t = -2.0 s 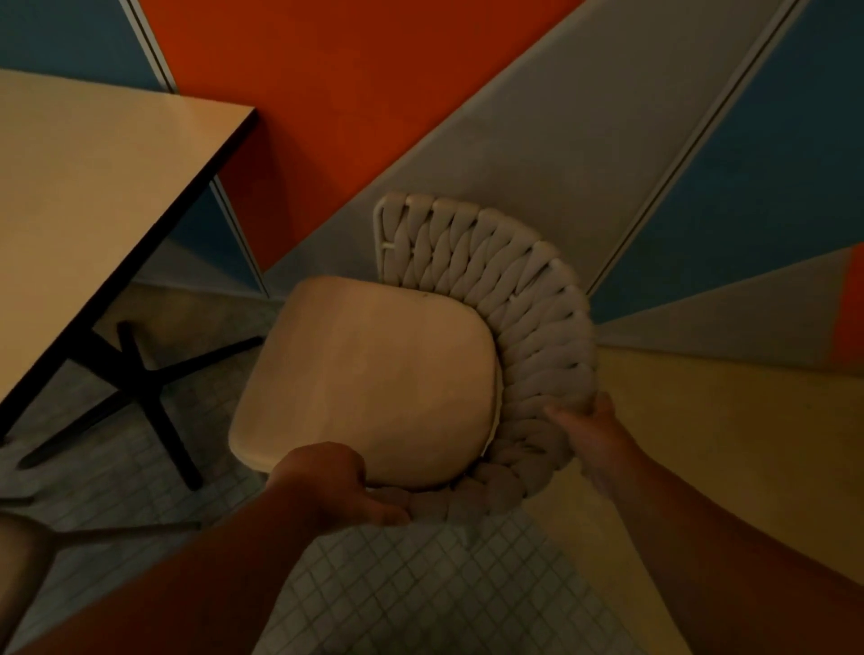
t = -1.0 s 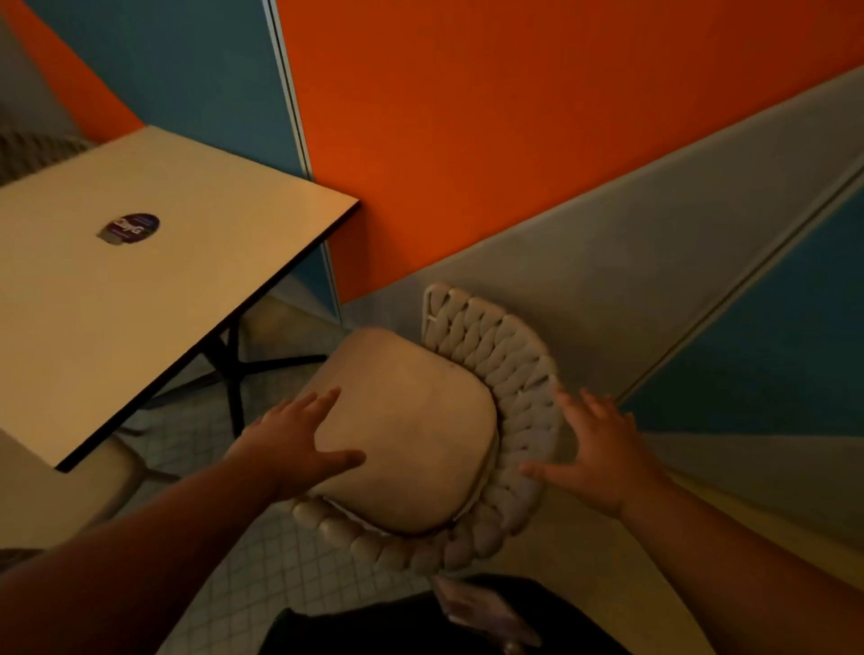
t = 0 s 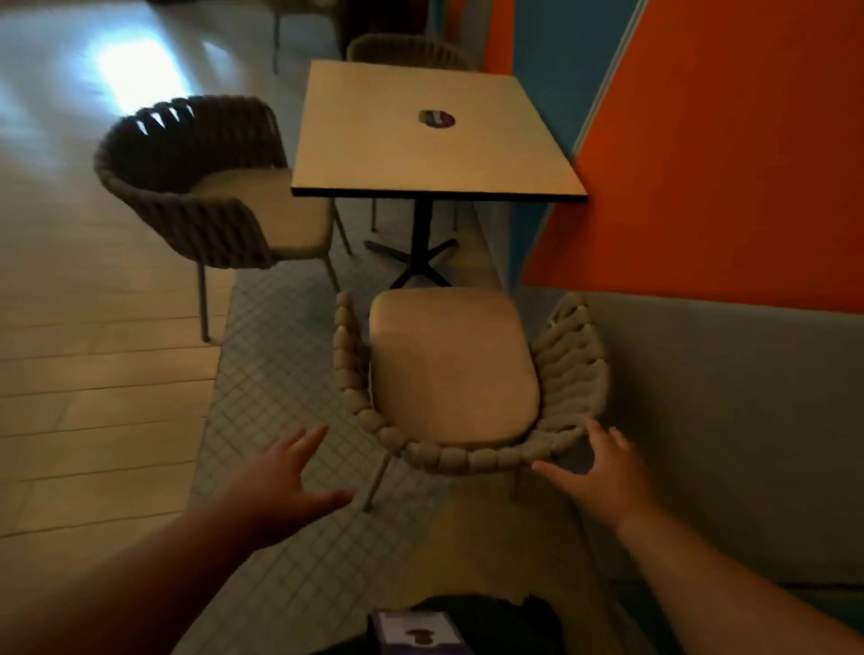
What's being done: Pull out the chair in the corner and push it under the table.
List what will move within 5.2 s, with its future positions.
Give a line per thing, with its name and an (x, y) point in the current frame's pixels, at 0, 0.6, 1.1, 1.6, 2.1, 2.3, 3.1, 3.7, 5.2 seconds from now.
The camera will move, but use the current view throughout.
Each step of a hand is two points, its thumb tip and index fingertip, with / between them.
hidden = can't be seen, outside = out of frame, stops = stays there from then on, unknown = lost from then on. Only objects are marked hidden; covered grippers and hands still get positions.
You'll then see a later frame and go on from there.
woven-back chair with beige seat: (459, 385) (465, 389) (460, 393) (460, 364) (459, 337) (457, 336) (459, 334) (458, 329) (385, 262)
left hand: (351, 490)/(319, 416) (410, 419)/(361, 429) (402, 433)/(398, 431) (400, 386)/(385, 389) (402, 352)/(390, 358) (402, 351)/(389, 355) (481, 382)/(434, 377) (481, 368)/(437, 364) (481, 381)/(427, 307)
right hand: (530, 462)/(586, 414) (566, 399)/(597, 386) (557, 431)/(567, 427) (562, 387)/(574, 387) (561, 350)/(570, 355) (559, 351)/(569, 355) (506, 373)/(535, 376) (506, 359)/(532, 362) (611, 371)/(625, 306)

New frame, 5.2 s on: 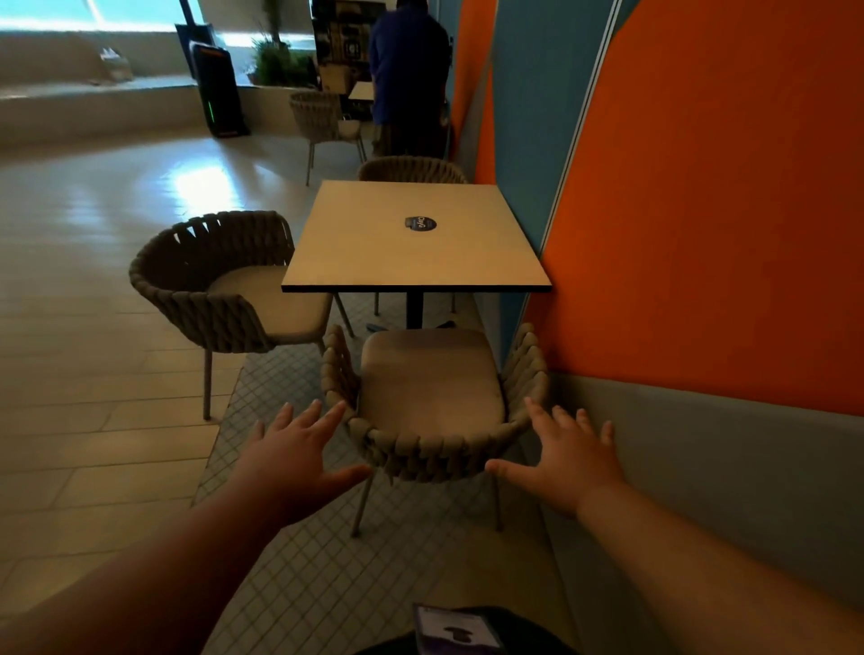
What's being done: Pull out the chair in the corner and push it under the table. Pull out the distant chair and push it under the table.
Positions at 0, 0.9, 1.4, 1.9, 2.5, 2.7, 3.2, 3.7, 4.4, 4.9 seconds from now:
woven-back chair with beige seat: (236, 290) (236, 290) (236, 290) (236, 290) (236, 290) (236, 290) (236, 290) (236, 290) (225, 280) (226, 268)
left hand: (371, 465)/(341, 395) (150, 560)/(88, 501) outside outside outside outside outside (31, 189)/(68, 178) (152, 232)/(191, 243) (158, 236)/(179, 229)
right hand: (490, 457)/(529, 393) (285, 487)/(312, 406) (71, 441)/(150, 381) (56, 323)/(118, 299) (8, 269)/(93, 267) (22, 245)/(106, 248) (49, 206)/(117, 213) (75, 223)/(138, 248) (135, 239)/(169, 274) (138, 241)/(159, 278)

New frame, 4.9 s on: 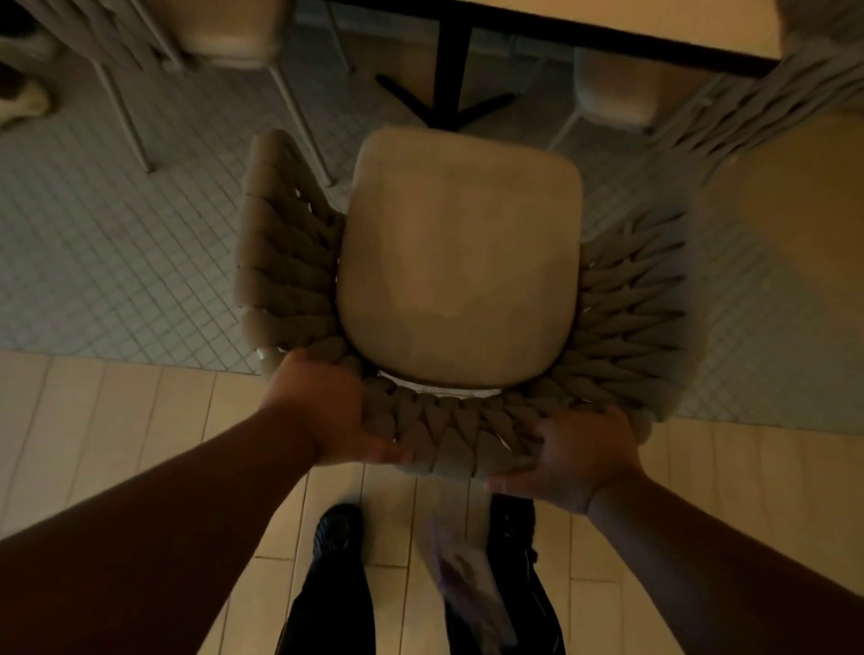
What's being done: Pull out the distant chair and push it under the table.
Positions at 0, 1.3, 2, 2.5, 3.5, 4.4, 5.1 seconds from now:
woven-back chair with beige seat: (459, 297) (467, 246) (449, 241) stops
left hand: (416, 452)/(352, 410) (336, 298)/(255, 259) (218, 370)/(120, 215) outside outside outside outside
right hand: (487, 490)/(518, 434) (606, 309)/(652, 292) (500, 330)/(550, 236) outside/(107, 103) outside outside outside

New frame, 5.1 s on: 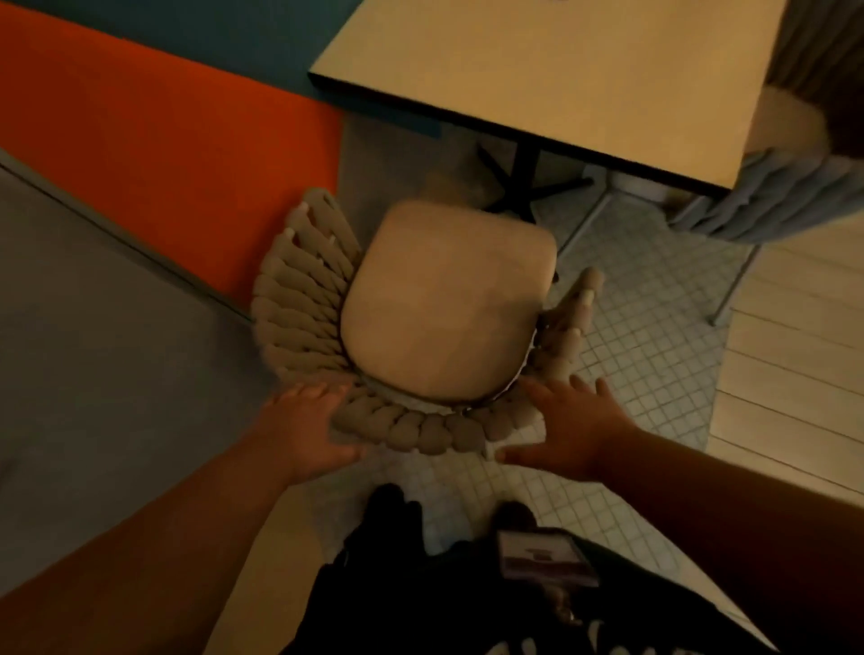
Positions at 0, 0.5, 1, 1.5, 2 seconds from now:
woven-back chair with beige seat: (432, 324) (432, 324) (425, 331) (464, 293) (471, 289)
left hand: (373, 450)/(346, 377) (310, 372)/(295, 329) (307, 407)/(317, 368) (361, 349)/(360, 322) (362, 281)/(321, 246)
right hand: (495, 453)/(516, 376) (418, 419)/(474, 395) (407, 449)/(469, 421) (459, 377)/(510, 370) (543, 362)/(612, 365)

